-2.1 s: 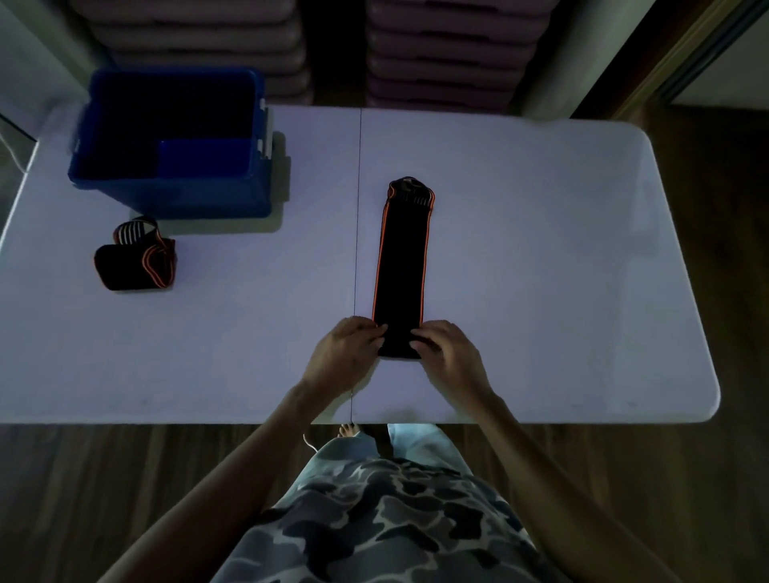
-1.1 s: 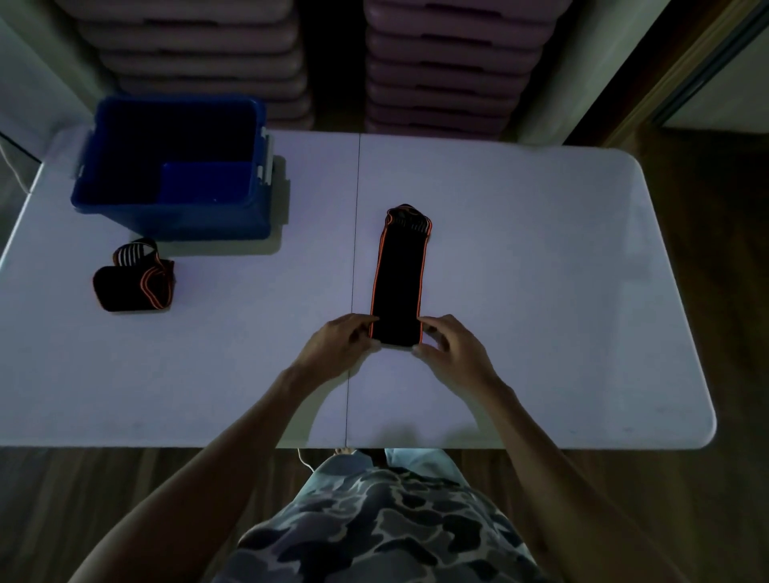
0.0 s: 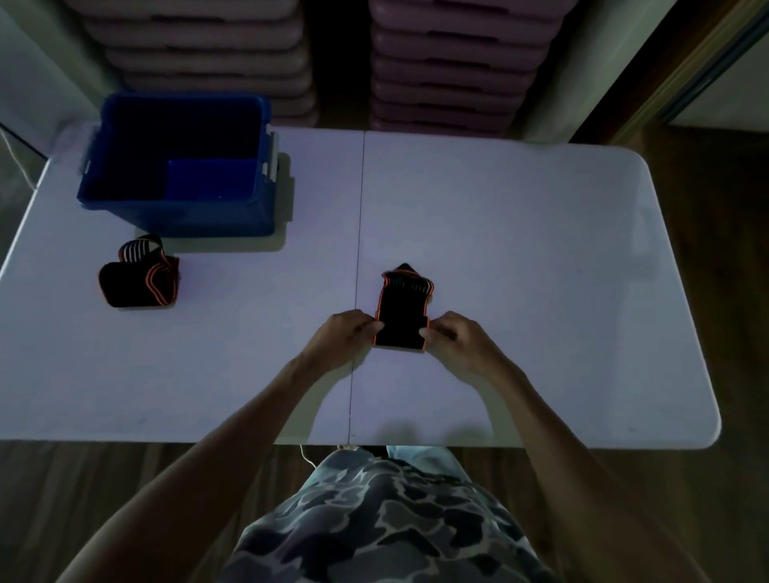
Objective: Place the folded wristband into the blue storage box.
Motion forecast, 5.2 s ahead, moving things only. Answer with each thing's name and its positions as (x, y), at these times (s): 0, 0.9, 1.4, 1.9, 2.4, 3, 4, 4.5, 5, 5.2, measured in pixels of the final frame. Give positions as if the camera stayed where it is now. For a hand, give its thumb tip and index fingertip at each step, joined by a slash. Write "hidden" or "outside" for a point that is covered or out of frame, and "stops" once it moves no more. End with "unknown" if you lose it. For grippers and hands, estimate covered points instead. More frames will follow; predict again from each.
black wristband with orange trim: (402, 311) (406, 291) (387, 279) (169, 122) (138, 191) (149, 184) (88, 177) hidden hidden hidden
black wristband with orange trim: (139, 278) (139, 278) (139, 278) (139, 278) (139, 278) (139, 278) (81, 253) (121, 105) (172, 146) (157, 152)
left hand: (377, 324)/(371, 336) (395, 294)/(373, 282) (379, 307)/(368, 273) (77, 173)/(53, 166) (82, 193)/(98, 193) (70, 208)/(77, 205) (68, 281)/(50, 263) (93, 179)/(72, 171) (116, 185)/(98, 177) (114, 184)/(93, 175)
right hand: (421, 329)/(425, 337) (421, 299)/(435, 288) (401, 293)/(405, 267) (200, 136)/(176, 94) (147, 198)/(125, 195) (145, 190)/(146, 178) (88, 267)/(98, 239) (129, 121)/(126, 84) (166, 161)/(167, 140) (154, 166)/(147, 145)

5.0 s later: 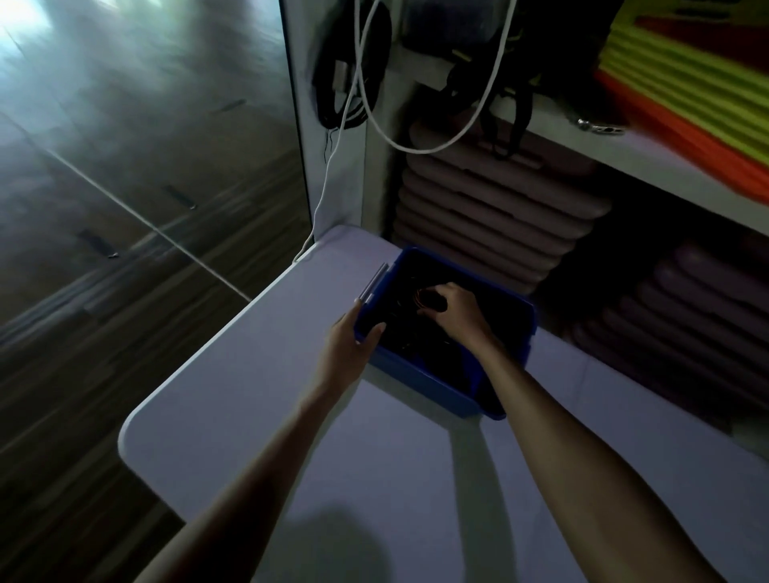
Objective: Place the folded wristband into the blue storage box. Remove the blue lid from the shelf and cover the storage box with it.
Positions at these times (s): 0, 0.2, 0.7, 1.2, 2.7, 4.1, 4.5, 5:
black wristband with orange trim: (429, 302) (415, 300) (409, 306) hidden hidden hidden hidden hidden
left hand: (381, 325)/(365, 304) (380, 323)/(364, 301) (378, 324)/(360, 298) (400, 283)/(396, 273) unknown
right hand: (421, 314)/(427, 293) (409, 313)/(410, 289) (404, 313)/(404, 298) (456, 290)/(457, 277) unknown

